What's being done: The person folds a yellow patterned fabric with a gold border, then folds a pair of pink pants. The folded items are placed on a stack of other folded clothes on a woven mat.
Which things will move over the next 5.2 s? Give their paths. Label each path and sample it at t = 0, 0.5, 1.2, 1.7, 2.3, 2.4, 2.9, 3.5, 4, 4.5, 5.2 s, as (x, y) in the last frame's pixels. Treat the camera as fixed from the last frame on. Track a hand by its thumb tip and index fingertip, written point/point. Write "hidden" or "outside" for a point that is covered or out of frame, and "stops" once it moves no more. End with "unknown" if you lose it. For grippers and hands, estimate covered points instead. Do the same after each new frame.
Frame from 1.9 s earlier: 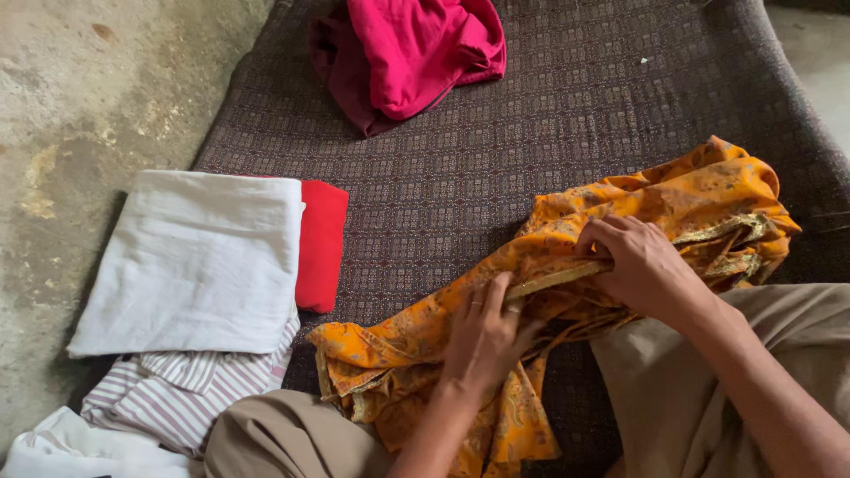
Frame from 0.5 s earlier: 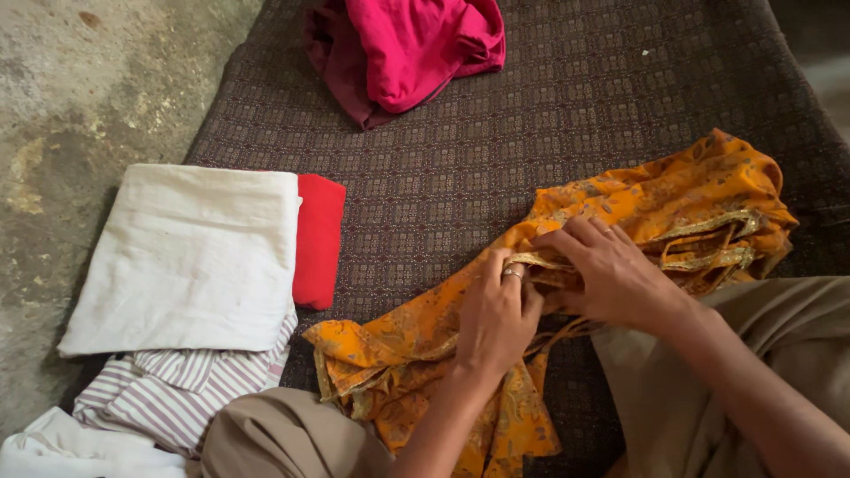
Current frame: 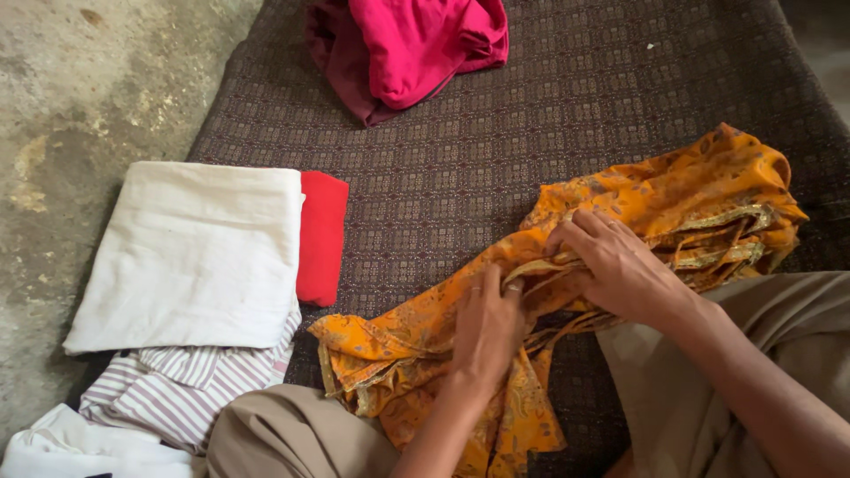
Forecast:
yellow-orange patterned fabric with gold border: (542, 266) (542, 275) (541, 277) (541, 262) (539, 257) (541, 260) (542, 260) (548, 256) (544, 265) (521, 266) (534, 261)
left hand: (509, 301)/(510, 283) (461, 310)/(469, 298) (337, 322)/(332, 307) (312, 284)/(318, 265) (316, 290)/(321, 279) (325, 315)/(323, 302) (321, 360)/(327, 329) (283, 270)/(286, 241) (281, 269)/(272, 243) (252, 281)/(247, 254) (323, 367)/(335, 359)
right hand: (578, 276)/(554, 247) (584, 270)/(558, 243) (582, 252)/(567, 224) (577, 210)/(577, 185) (583, 197)/(581, 175) (588, 192)/(578, 179) (590, 193)/(584, 176) (586, 192)/(587, 177) (565, 227)/(539, 181) (399, 337)/(392, 282) (461, 311)/(476, 286)

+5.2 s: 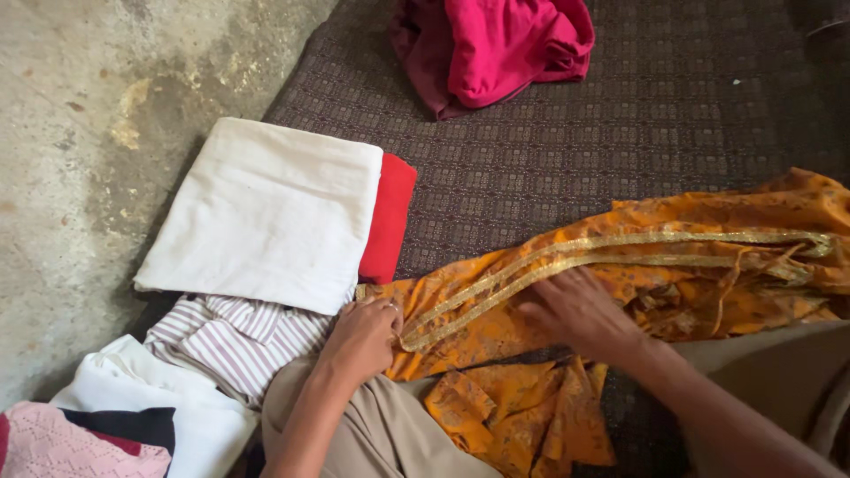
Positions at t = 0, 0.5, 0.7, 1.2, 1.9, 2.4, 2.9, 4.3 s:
left hand: (381, 340)/(392, 334) (383, 305)/(386, 302) (382, 303)/(386, 299) (390, 326)/(398, 321) (400, 323)/(395, 339) (414, 342)/(391, 348) (419, 367)/(393, 355) (418, 343)/(405, 344)
right hand: (525, 310)/(539, 288) (629, 260)/(643, 230) (637, 256)/(649, 218) (661, 246)/(660, 227) (668, 275)/(671, 253) (676, 265)/(675, 266) (681, 273)/(668, 283) (559, 342)/(551, 328)

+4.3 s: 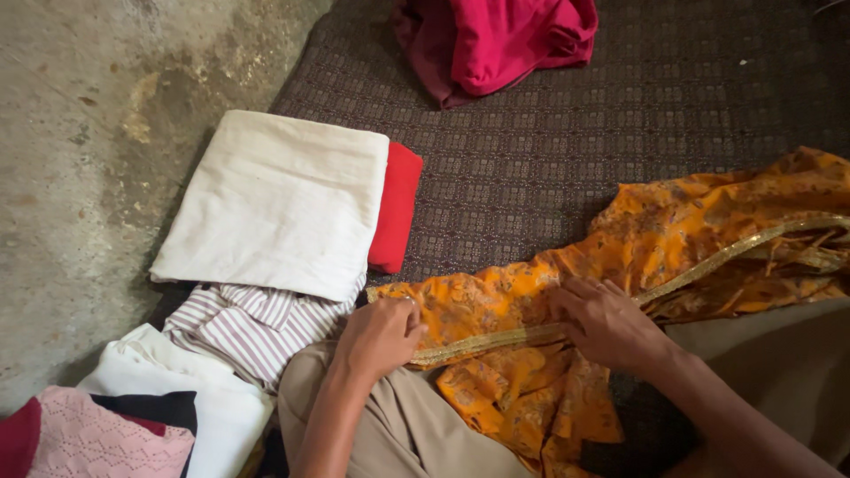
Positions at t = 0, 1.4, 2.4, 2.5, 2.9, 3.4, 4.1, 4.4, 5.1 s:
yellow-orange patterned fabric with gold border: (624, 263) (612, 272) (614, 275) (614, 274) (612, 272) (612, 267) (605, 265) stops
left hand: (422, 329)/(410, 329) (391, 300)/(363, 299) (415, 307)/(383, 315) (411, 307)/(384, 313) (404, 306)/(378, 305) (404, 305)/(369, 294) (399, 297)/(377, 297) stops
right hand: (562, 324)/(554, 311) (505, 326)/(501, 301) (434, 347)/(433, 297) (445, 340)/(440, 294) (590, 379)/(537, 367) (545, 370)/(523, 344) (548, 316)/(508, 274) (522, 328)/(510, 275) (500, 300)/(498, 262)

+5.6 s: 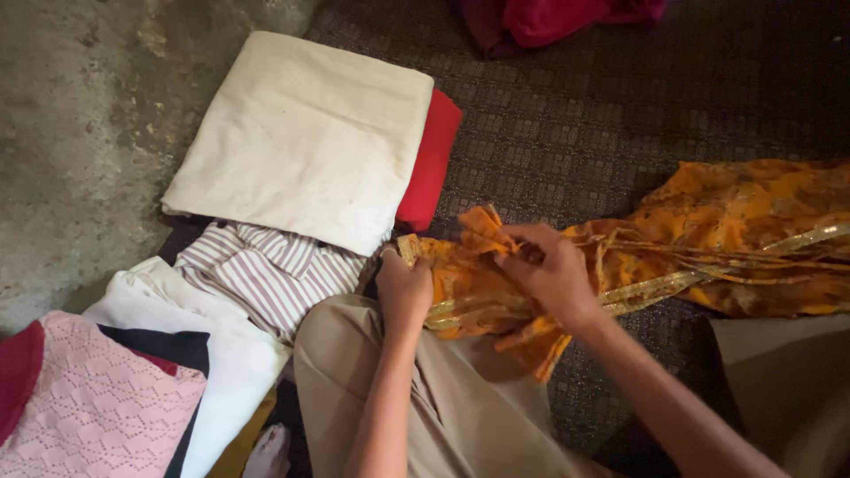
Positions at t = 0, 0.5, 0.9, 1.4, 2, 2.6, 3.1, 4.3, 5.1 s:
yellow-orange patterned fabric with gold border: (660, 246) (659, 247) (659, 244) (659, 238) (664, 239) (676, 243) (727, 242) (699, 240) (704, 243)
left hand: (423, 255)/(405, 255) (463, 275)/(408, 250) (445, 262)/(439, 211) (506, 296)/(503, 242) (419, 262)/(416, 249) (448, 256)/(429, 250) (498, 234)/(480, 226) (481, 264)/(445, 248) (501, 259)/(484, 254)
right hand: (508, 265)/(506, 237) (506, 320)/(483, 277) (551, 306)/(539, 291) (541, 292)/(512, 262) (538, 261)/(530, 210) (483, 290)/(481, 246) (488, 275)/(478, 258) (627, 277)/(615, 237) (546, 297)/(557, 251)

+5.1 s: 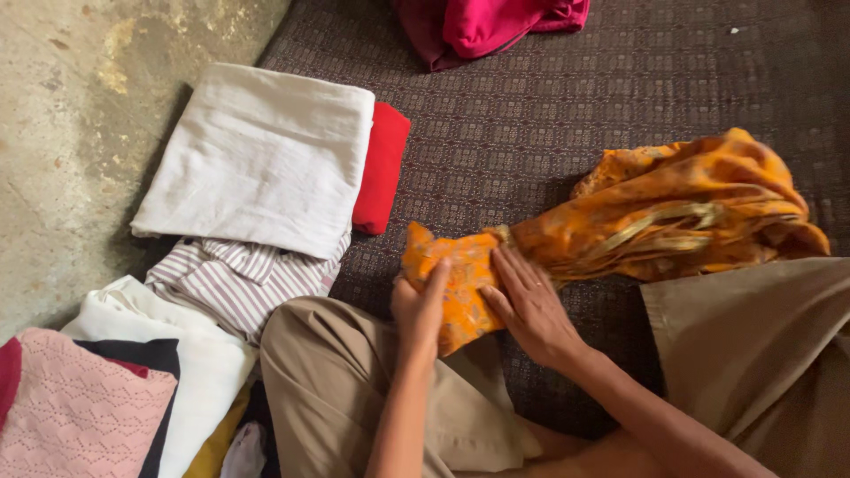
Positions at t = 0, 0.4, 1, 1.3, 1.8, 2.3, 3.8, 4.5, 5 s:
yellow-orange patterned fabric with gold border: (618, 228) (598, 238) (600, 238) (603, 231) (601, 235) (602, 224) (569, 216) (576, 216) (569, 222)
left hand: (444, 259)/(433, 257) (393, 257)/(420, 258) (490, 298)/(483, 273) (510, 304)/(508, 288) (467, 269)/(442, 285) (469, 266)/(452, 256) (442, 242)/(416, 221) (422, 251)/(416, 249) (474, 265)/(434, 240)
right hand: (486, 290)/(497, 247) (481, 282)/(452, 281) (539, 292)/(521, 278) (556, 252)/(560, 250) (558, 268)/(560, 249) (546, 273)/(561, 231) (414, 219)/(428, 211) (459, 166)/(477, 166) (417, 236)/(428, 224)

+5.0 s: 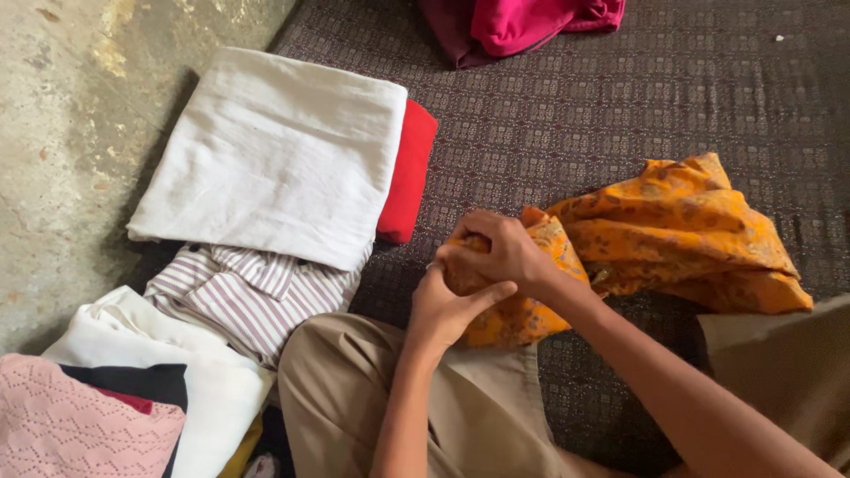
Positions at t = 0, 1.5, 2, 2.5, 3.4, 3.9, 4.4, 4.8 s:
yellow-orange patterned fabric with gold border: (618, 246) (589, 244) (585, 246) (593, 245) (559, 269) (590, 256) (623, 223) (624, 228)
left hand: (511, 290)/(460, 257) (412, 268)/(408, 266) (406, 272)/(408, 267) (458, 271)/(424, 257) (420, 274)/(379, 249) (419, 262)/(397, 241) (453, 261)/(394, 231) (558, 315)/(533, 237)
right hand: (446, 254)/(456, 241) (576, 304)/(561, 281) (583, 304)/(584, 289) (593, 300)/(578, 285) (666, 233)/(662, 245) (719, 205)/(724, 209) (755, 192)/(815, 166) (738, 194)/(816, 141)

